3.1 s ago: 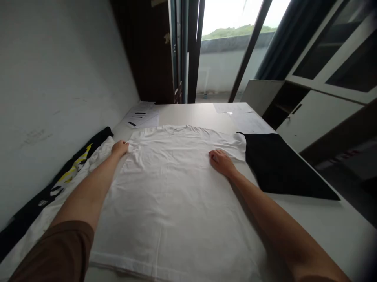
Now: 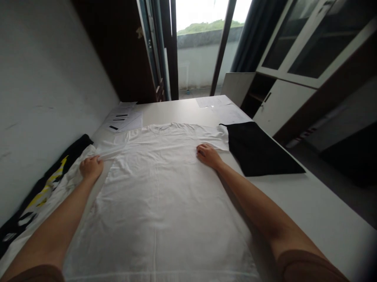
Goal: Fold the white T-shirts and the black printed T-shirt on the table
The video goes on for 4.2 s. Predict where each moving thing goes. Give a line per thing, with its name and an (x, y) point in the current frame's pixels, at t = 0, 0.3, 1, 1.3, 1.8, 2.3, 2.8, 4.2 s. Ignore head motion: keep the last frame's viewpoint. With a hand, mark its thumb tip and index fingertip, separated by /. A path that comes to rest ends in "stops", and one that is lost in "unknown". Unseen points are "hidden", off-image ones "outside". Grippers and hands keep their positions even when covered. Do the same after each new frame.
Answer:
white T-shirt: (160, 179) (163, 180) (162, 183) (163, 183) (157, 187) (142, 187) stops
left hand: (104, 162)/(103, 157) (130, 169)/(131, 163) outside/(266, 278) (255, 277)/(255, 268) (214, 259)/(219, 259) (167, 267)/(178, 277) (175, 261)/(177, 258) (178, 262)/(186, 229)
right hand: (200, 154)/(198, 153) (199, 154)/(198, 153) (223, 138)/(229, 131) (223, 138)/(219, 132) (202, 121)/(199, 117) (166, 120)/(165, 116) (154, 130)/(152, 128) (170, 136)/(172, 129)

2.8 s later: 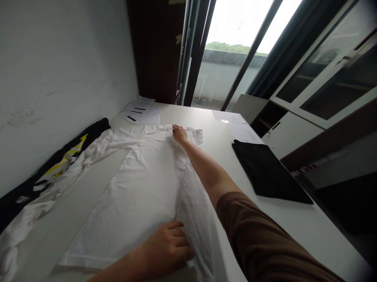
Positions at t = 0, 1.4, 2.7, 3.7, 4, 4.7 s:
left hand: (187, 261)/(190, 258) (190, 262)/(201, 232) outside/(216, 274) outside/(226, 260) (192, 260)/(202, 229) (165, 148)/(163, 144)
right hand: (174, 130)/(171, 127) (185, 139)/(187, 133) (194, 182)/(189, 170) (191, 152)/(192, 145) (193, 145)/(194, 139) (182, 156)/(179, 149)

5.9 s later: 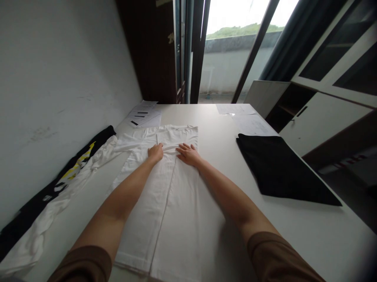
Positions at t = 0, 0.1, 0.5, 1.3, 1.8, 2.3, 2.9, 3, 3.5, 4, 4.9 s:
left hand: (160, 149)/(162, 147) (161, 149)/(162, 147) (172, 144)/(176, 140) (171, 148)/(169, 141) (174, 157)/(179, 150) (170, 157)/(166, 148) (178, 152)/(175, 145) (176, 149)/(172, 144) (172, 145)/(166, 140) (176, 143)/(172, 138) (180, 148)/(180, 142)
right hand: (177, 156)/(176, 149) (177, 156)/(176, 149) (177, 156)/(174, 150) (180, 154)/(177, 149) (182, 152)/(184, 144) (182, 152)/(184, 144) (188, 149)/(189, 143) stops

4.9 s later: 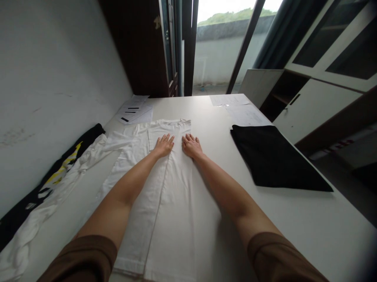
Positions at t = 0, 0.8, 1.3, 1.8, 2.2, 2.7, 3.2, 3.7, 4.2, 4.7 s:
white T-shirt: (155, 179) (155, 180) (155, 179) (156, 179) (156, 177) (156, 180) (151, 181) (158, 182) (164, 183) (161, 186)
left hand: (173, 143)/(173, 137) (163, 143)/(161, 138) (162, 143)/(161, 138) (163, 144)/(161, 137) (165, 140)/(162, 134) (145, 136)/(139, 133) (118, 137)/(115, 135) (167, 133)/(167, 129) (134, 199)/(133, 190) (126, 207)/(123, 216)

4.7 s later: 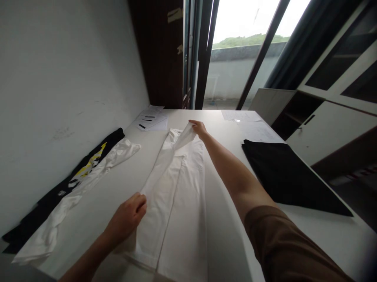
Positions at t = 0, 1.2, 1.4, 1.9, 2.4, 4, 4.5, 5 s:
white T-shirt: (176, 190) (180, 187) (178, 188) (179, 186) (176, 185) (184, 179) stops
left hand: (147, 203)/(143, 210) (166, 236)/(175, 223) (174, 247)/(182, 235) (150, 272)/(157, 261) (163, 233)/(164, 235) (204, 158)/(203, 152) (197, 146)/(196, 148) (191, 148)/(189, 151)
right hand: (195, 123)/(191, 118) (209, 139)/(209, 135) (209, 142)/(209, 136) (208, 143)/(208, 138) (212, 144)/(211, 138) unknown

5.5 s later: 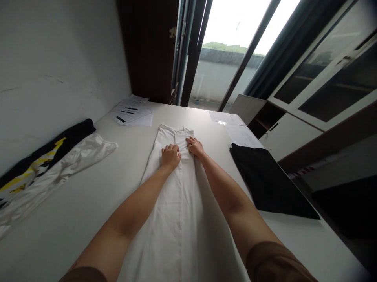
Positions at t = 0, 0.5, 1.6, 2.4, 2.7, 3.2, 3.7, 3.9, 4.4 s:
white T-shirt: (172, 188) (168, 186) (169, 184) (165, 200) (165, 207) (165, 209) (164, 220) stops
left hand: (179, 154)/(179, 151) (187, 157)/(188, 158) (187, 161)/(188, 160) (157, 222)/(167, 206) outside/(156, 268) outside outside outside (154, 208)/(159, 198)
right hand: (189, 144)/(186, 139) (188, 141)/(187, 136) (191, 158)/(186, 152) outside/(182, 264) outside/(181, 280) outside (183, 239)/(173, 226) (172, 202)/(167, 183) outside/(156, 261)

